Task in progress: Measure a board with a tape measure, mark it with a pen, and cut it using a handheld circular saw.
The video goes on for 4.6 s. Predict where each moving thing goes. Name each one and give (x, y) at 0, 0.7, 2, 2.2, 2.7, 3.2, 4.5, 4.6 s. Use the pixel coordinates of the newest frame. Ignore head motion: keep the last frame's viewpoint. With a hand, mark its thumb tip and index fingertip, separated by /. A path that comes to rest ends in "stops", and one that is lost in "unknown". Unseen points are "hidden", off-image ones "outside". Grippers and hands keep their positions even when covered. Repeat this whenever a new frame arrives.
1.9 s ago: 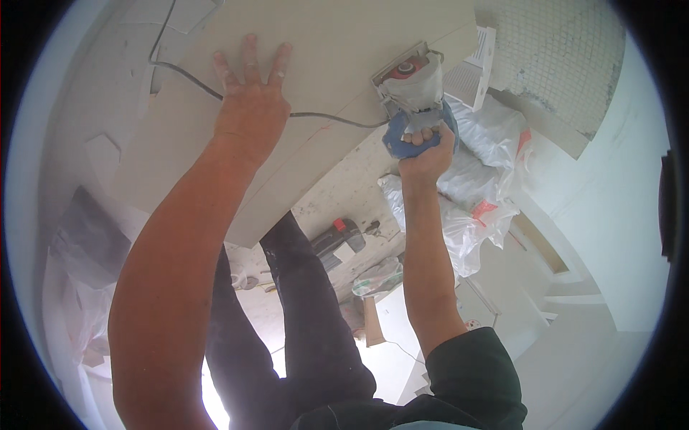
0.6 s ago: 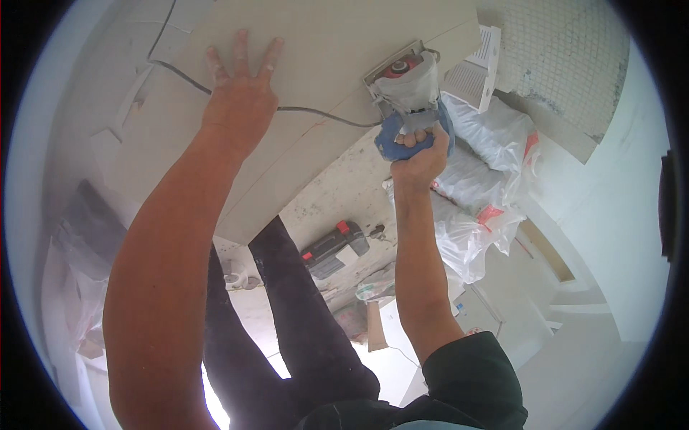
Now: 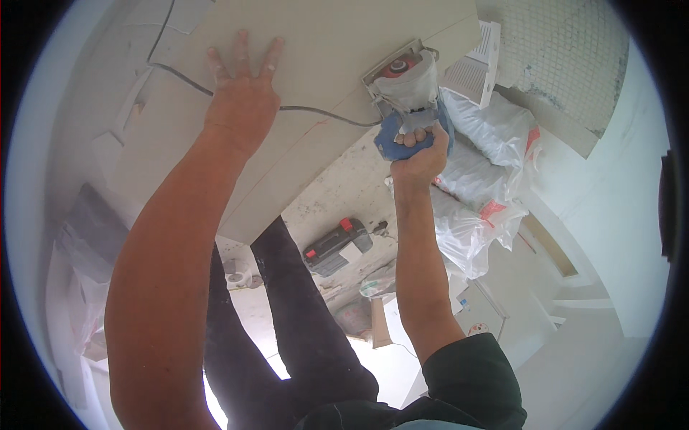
right hand: (438, 125)/(430, 131) (434, 127)/(428, 133) (432, 131)/(423, 136) (432, 131)/(423, 138) (430, 132)/(421, 138) (428, 134)/(422, 139) stops

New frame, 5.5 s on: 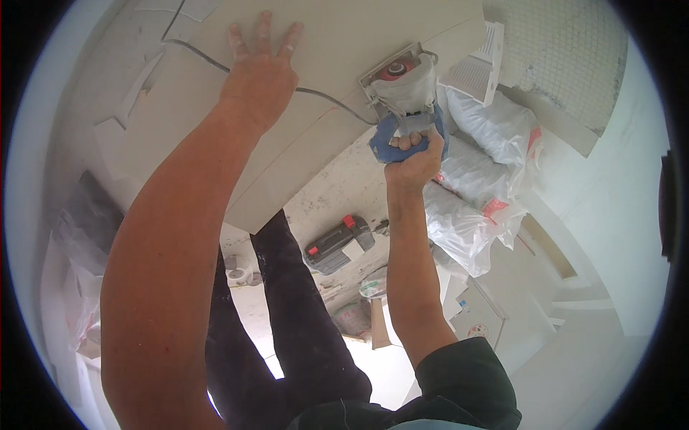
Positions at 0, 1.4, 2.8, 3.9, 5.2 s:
blue handheld circular saw: (406, 100) (402, 103) (397, 106) (394, 110) (390, 112)
right hand: (431, 130)/(424, 134) (428, 133)/(420, 137) (422, 137)/(416, 141) (421, 139)/(413, 145) (418, 143)/(408, 148)

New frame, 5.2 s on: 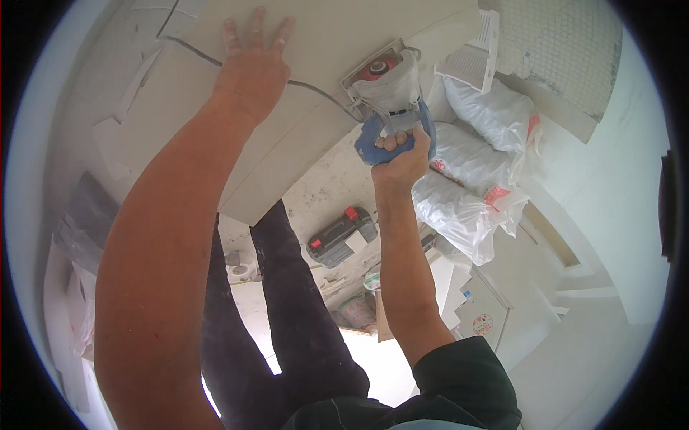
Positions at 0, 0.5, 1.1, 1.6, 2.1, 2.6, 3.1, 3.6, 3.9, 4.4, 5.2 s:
blue handheld circular saw: (390, 98) (389, 99) (390, 99) (393, 100) (397, 98) (400, 98) stops
left hand: (269, 75)/(264, 74) (269, 75)/(266, 73) (244, 117)/(236, 105) (247, 110)/(236, 103) (251, 100)/(240, 97) (252, 100)/(240, 98) (250, 111)/(242, 96) (252, 107)/(246, 90) stops

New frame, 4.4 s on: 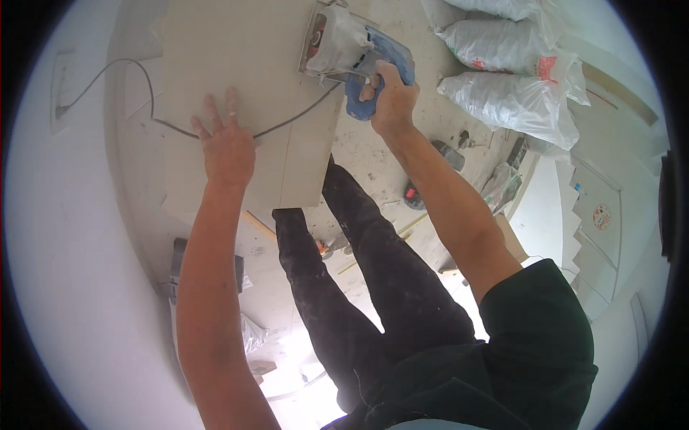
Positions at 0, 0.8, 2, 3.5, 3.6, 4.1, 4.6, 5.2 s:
blue handheld circular saw: (354, 55) (352, 55) (352, 55) (395, 27) (392, 26) (392, 49) (408, 59) (409, 93)
black power cord: (194, 135) (194, 135) (194, 135) (226, 241) (230, 245) (259, 233) (197, 228) (172, 36)
left hand: (253, 147)/(240, 142) (252, 146)/(240, 143) (254, 145)/(240, 141) (233, 247)/(218, 243) (234, 253)/(221, 250) (266, 244)/(250, 238) (188, 228)/(186, 227) (236, 167)/(232, 164)
right hand: (380, 63)/(378, 71) (380, 64)/(378, 73) (379, 67)/(378, 73) (460, 28)/(445, 33) (459, 24)/(440, 30) (457, 43)/(439, 50) (462, 63)/(448, 67) (449, 110)/(437, 110)

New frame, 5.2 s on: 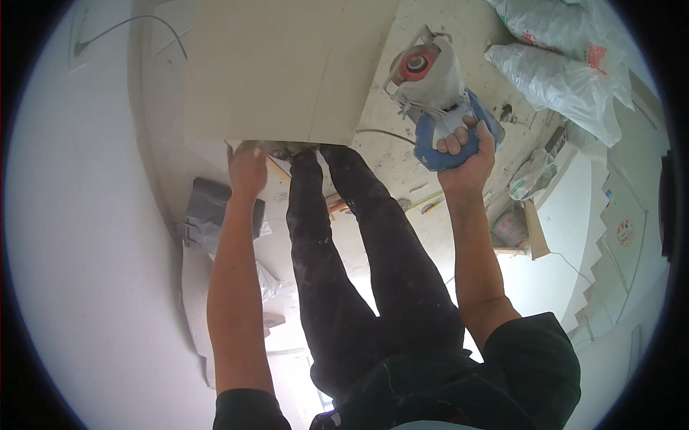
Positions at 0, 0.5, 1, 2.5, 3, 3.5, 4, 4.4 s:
blue handheld circular saw: (439, 97) (405, 43) (402, 7) outside (399, 2) stops
large beige board: (285, 45) (270, 32) (280, 30) (278, 22) (275, 22) (278, 22) (286, 25) (286, 26)
black power cord: (172, 31) (157, 15) stops
left hand: (263, 154)/(258, 149) (220, 133)/(228, 128) (231, 128)/(237, 123) (230, 126)/(238, 122) (228, 123)/(236, 120) (230, 125)/(236, 120) (232, 126)/(236, 120) (269, 129)/(287, 123)
right hand: (481, 125)/(468, 120) (451, 66)/(436, 62) (444, 15)/(435, 19) (436, 9)/(432, 14) (434, 13)/(430, 20) stops

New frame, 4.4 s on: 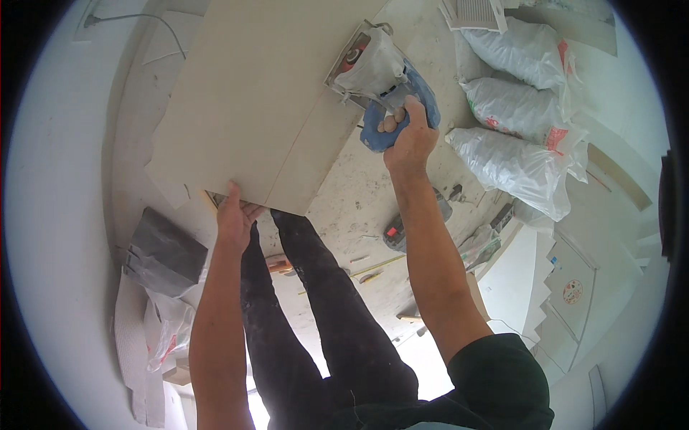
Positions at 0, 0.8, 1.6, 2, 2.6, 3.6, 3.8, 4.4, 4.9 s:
large beige board: (271, 83) (272, 82) (271, 80) (272, 79) (273, 75) (277, 71) stops
left hand: (231, 181)/(248, 181) (249, 185)/(260, 181) (249, 183)/(259, 179) (249, 182)/(260, 179) (250, 179)/(261, 176) (252, 174)/(260, 171) (252, 174)/(261, 171) stops

